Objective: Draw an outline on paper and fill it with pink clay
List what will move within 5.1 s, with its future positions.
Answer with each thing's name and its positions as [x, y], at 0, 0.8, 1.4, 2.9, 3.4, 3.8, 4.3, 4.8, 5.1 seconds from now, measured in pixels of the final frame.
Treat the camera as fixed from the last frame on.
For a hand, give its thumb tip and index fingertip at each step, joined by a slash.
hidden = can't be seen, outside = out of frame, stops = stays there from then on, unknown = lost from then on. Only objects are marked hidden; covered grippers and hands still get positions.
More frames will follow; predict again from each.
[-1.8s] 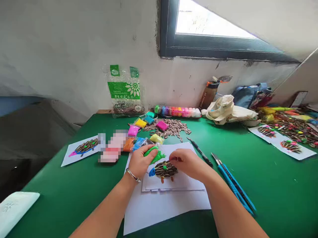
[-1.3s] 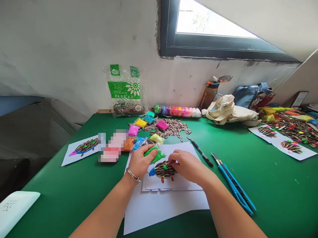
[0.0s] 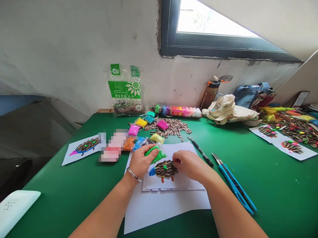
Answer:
right hand: [178, 163]/[176, 166] [176, 164]/[174, 166] [176, 163]/[175, 166] [176, 163]/[176, 168] [170, 156]/[166, 156] [167, 162]/[165, 159] [163, 162]/[169, 163] [165, 162]/[170, 163] [164, 159]/[169, 159]

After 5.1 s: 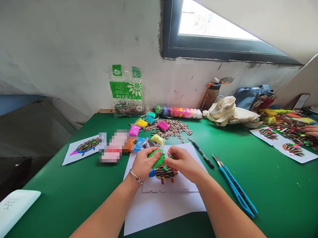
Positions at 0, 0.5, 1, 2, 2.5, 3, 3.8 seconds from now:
green clay packet: [159, 159] [158, 156] [152, 148] [151, 145] [150, 145] [151, 146] [155, 145]
left hand: [163, 151]/[162, 150] [161, 150]/[160, 148] [150, 143]/[148, 138] [151, 143]/[147, 136] [151, 143]/[147, 136] [151, 146]/[150, 137] [154, 150]/[160, 143]
right hand: [165, 160]/[170, 160] [170, 151]/[174, 153] [172, 146]/[172, 149] [169, 150]/[167, 154] [168, 151]/[167, 153] [170, 153]/[167, 152] [171, 153]/[167, 155]

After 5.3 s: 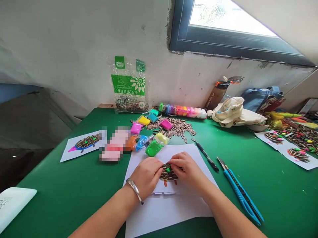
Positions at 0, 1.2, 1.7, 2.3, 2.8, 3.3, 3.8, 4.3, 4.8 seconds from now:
hedgehog card with blue head: [169, 175] [169, 175] [169, 175] [169, 175] [169, 175] [169, 175] [169, 175] [169, 175] [176, 170]
left hand: [162, 168]/[166, 169] [167, 177]/[168, 162] [166, 177]/[169, 164] [167, 177]/[170, 164] [168, 179]/[170, 162] [166, 180]/[168, 164] [161, 168]/[165, 161] [156, 161]/[159, 157] [156, 159]/[158, 155]
right hand: [173, 164]/[167, 167] [178, 166]/[166, 164] [180, 166]/[169, 163] [179, 167]/[168, 166] [185, 162]/[175, 159] [185, 168]/[175, 170] [186, 161]/[178, 160] [185, 161]/[178, 153] [187, 157]/[184, 158]

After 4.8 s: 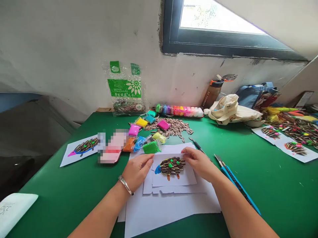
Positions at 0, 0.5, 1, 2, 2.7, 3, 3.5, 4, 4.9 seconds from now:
hedgehog card with blue head: [173, 169] [174, 169] [168, 167] [166, 165] [158, 156] [123, 134] [81, 142] [82, 146] [97, 128]
left hand: [153, 160]/[155, 156] [151, 154]/[152, 155] [155, 155]/[152, 167] [155, 160]/[152, 164] [147, 153]/[142, 159] [109, 138]/[110, 140] [70, 147]/[69, 146] [66, 148]/[62, 148] [87, 163]/[88, 160]
right hand: [184, 156]/[181, 157] [183, 154]/[183, 154] [179, 154]/[178, 154] [179, 153]/[176, 150] [182, 148]/[178, 147] [181, 149]/[176, 149] [179, 151]/[175, 149] [177, 152]/[174, 150] [175, 156]/[171, 155]

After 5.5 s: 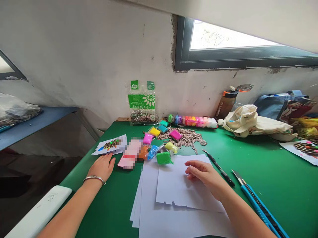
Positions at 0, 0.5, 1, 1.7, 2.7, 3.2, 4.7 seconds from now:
green clay packet: [164, 158] [164, 158] [165, 158] [161, 150] [161, 150] [166, 166] hidden
pale yellow clay packet: [171, 147] [171, 147] [171, 147] [171, 147] [170, 144] [166, 157] [167, 162]
left hand: [113, 158]/[112, 154] [120, 146]/[121, 143] [157, 165]/[161, 157] [155, 156]/[158, 147] [159, 158]/[160, 147] [163, 161]/[167, 150] [167, 165]/[170, 154]
right hand: [188, 166]/[184, 165] [188, 165]/[184, 165] [188, 168]/[184, 166] [183, 157]/[180, 157] [176, 146]/[174, 146] [169, 157]/[169, 158] [167, 158]/[171, 163]

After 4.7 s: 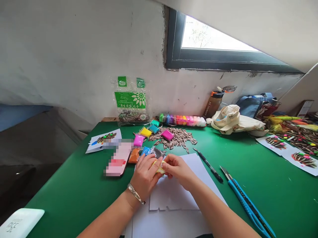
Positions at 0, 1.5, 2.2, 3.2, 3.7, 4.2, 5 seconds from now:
green clay packet: hidden [163, 153] [160, 154] [153, 158] stops
pale yellow clay packet: [161, 168] [158, 151] [156, 149] [157, 152] stops
magenta clay packet: [167, 135] [164, 134] [178, 149] [168, 174] [167, 180] [152, 163] [146, 165]
left hand: [161, 171]/[164, 158] [157, 159]/[159, 145] [155, 154]/[152, 141] [172, 168]/[173, 171] [173, 172]/[174, 178] [154, 158]/[153, 157] [181, 198]/[180, 180]
right hand: [161, 164]/[165, 167] [165, 138]/[165, 134] [178, 154]/[178, 139] [175, 164]/[175, 170] [174, 171]/[175, 179] [200, 156]/[199, 160] [210, 162]/[207, 157]

